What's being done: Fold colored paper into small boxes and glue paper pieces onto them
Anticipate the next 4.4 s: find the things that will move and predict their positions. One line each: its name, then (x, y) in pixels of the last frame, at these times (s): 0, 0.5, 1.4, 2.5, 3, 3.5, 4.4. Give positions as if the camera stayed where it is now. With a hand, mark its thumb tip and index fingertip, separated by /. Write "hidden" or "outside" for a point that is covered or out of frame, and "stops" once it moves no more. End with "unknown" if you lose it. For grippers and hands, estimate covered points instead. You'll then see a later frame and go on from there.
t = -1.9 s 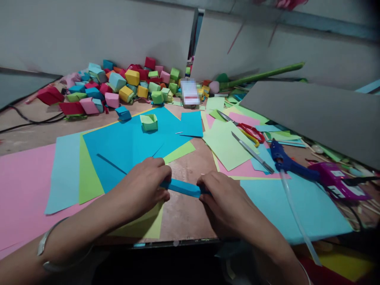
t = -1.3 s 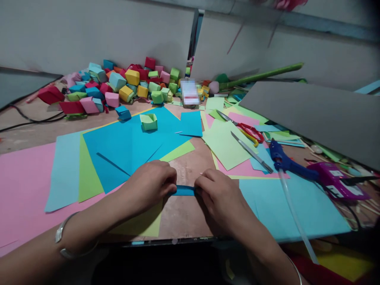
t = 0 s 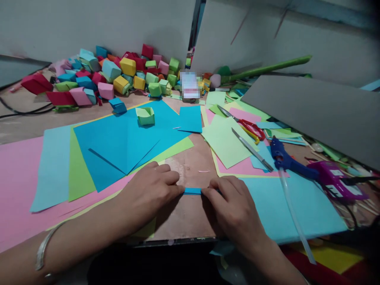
folded blue paper strip: (188, 191) (187, 191) (187, 190) (186, 191) (177, 191) (170, 191) (165, 192)
left hand: (178, 195)/(179, 195) (182, 191)/(177, 193) (178, 193)/(177, 194) (177, 199)/(175, 198) (164, 196)/(162, 199) (143, 194)/(151, 194) (134, 191)/(137, 196)
right hand: (207, 192)/(205, 196) (216, 196)/(208, 191) (221, 198)/(212, 188) (210, 204)/(197, 185) (196, 202)/(187, 188) stops

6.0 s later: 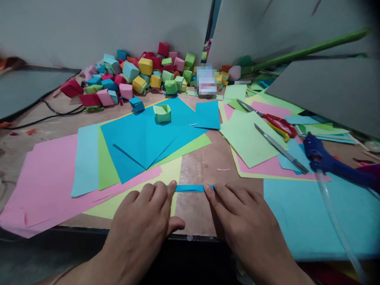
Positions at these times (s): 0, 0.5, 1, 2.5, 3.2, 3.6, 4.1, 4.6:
folded blue paper strip: (186, 188) (183, 189) (195, 189) (197, 189) (196, 190) (196, 189) (193, 190) (191, 190)
left hand: (175, 218)/(174, 183) (155, 202)/(145, 180) (176, 214)/(177, 193) (174, 213)/(180, 194) (173, 213)/(177, 195) (174, 215)/(176, 200) (175, 221)/(176, 200) (175, 220)/(178, 196)
right hand: (220, 202)/(205, 186) (220, 202)/(206, 186) (209, 207)/(189, 184) (235, 202)/(225, 185) (242, 190)/(233, 191) (245, 190)/(233, 186) (226, 205)/(215, 184) (261, 199)/(248, 181)

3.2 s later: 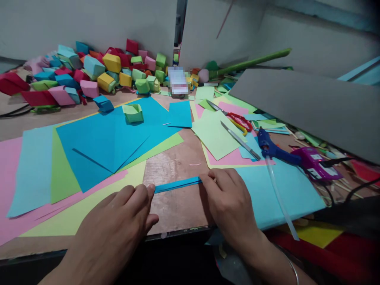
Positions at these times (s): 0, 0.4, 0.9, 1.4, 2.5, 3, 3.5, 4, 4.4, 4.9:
folded blue paper strip: (170, 187) (170, 186) (167, 187) (167, 188) (203, 136) (132, 175) (151, 164) (134, 205) (164, 205) (163, 204)
left hand: (148, 214)/(152, 195) (149, 215)/(151, 200) (151, 221)/(152, 200) (151, 220)/(153, 196) (124, 199)/(131, 179) (166, 183)/(162, 187) (172, 200)/(166, 188) (128, 160)/(139, 166) (159, 196)/(158, 199) (162, 206)/(178, 195)
right hand: (209, 180)/(203, 182) (212, 180)/(203, 178) (198, 197)/(187, 178) (225, 185)/(215, 171) (224, 181)/(226, 184) (185, 213)/(170, 215) (177, 216)/(162, 222) (169, 271)/outside (172, 215)/(164, 215) (176, 203)/(173, 193)

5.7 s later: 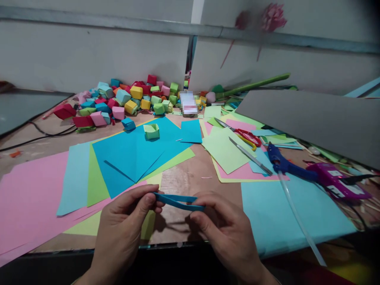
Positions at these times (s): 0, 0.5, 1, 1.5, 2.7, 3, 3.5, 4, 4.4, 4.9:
folded blue paper strip: (178, 201) (179, 201) (182, 198) (189, 205) (193, 214) (191, 214) (196, 207) (198, 213) (195, 202) (191, 205)
left hand: (157, 192)/(156, 187) (153, 197)/(152, 191) (161, 198)/(157, 192) (176, 209)/(177, 203) (169, 216)/(169, 228) (176, 219)/(176, 235) (187, 222)/(186, 236) (199, 228)/(202, 227) (193, 213)/(196, 228) (191, 211)/(190, 230)
right hand: (193, 213)/(193, 206) (194, 206)/(197, 196) (206, 198)/(205, 204) (212, 200)/(210, 203) (213, 209)/(210, 202) (208, 201)/(208, 207) (200, 194)/(201, 202) (202, 196)/(200, 193) (196, 202)/(198, 201) (194, 203)/(195, 200)

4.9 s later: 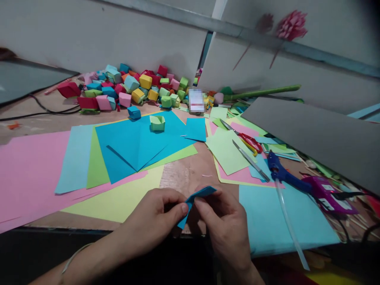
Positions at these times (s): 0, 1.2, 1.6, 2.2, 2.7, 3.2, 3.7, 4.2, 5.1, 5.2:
folded blue paper strip: (192, 199) (195, 210) (199, 209) (200, 197) (197, 203) (199, 213) (194, 218) (195, 212) (194, 201) (194, 199)
left hand: (193, 205)/(190, 223) (198, 217)/(209, 217) (199, 218)/(210, 217) (188, 217)/(199, 223) (193, 221)/(205, 217) (200, 223)/(211, 220) (200, 229)/(206, 234) (200, 222)/(204, 229) (191, 209)/(199, 210) (191, 208)/(199, 208)
right hand: (195, 198)/(197, 195) (210, 207)/(199, 202) (211, 206)/(204, 200) (202, 198)/(201, 195) (201, 203)/(203, 199) (203, 212)/(196, 201) (204, 213)/(191, 201) (201, 210)/(190, 196) (203, 196)/(197, 192) (205, 193)/(198, 192)

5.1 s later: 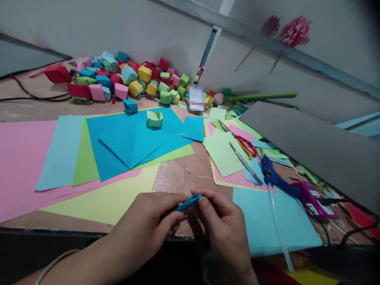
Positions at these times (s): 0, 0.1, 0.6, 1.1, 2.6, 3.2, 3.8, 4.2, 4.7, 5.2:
folded blue paper strip: (189, 203) (189, 202) (195, 199) (192, 208) (195, 185) (179, 180) (183, 181) (190, 186) (193, 184) (193, 191)
left hand: (186, 212)/(194, 213) (185, 211)/(194, 211) (174, 207)/(180, 209) (174, 217)/(168, 223) unknown
right hand: (198, 199)/(193, 194) (200, 196)/(193, 194) (207, 205)/(189, 191) (210, 206)/(203, 206) (203, 211)/(190, 218) (196, 207)/(187, 202) (189, 210)/(183, 213) (188, 213)/(190, 217) (188, 211)/(196, 209) (185, 212)/(191, 205)

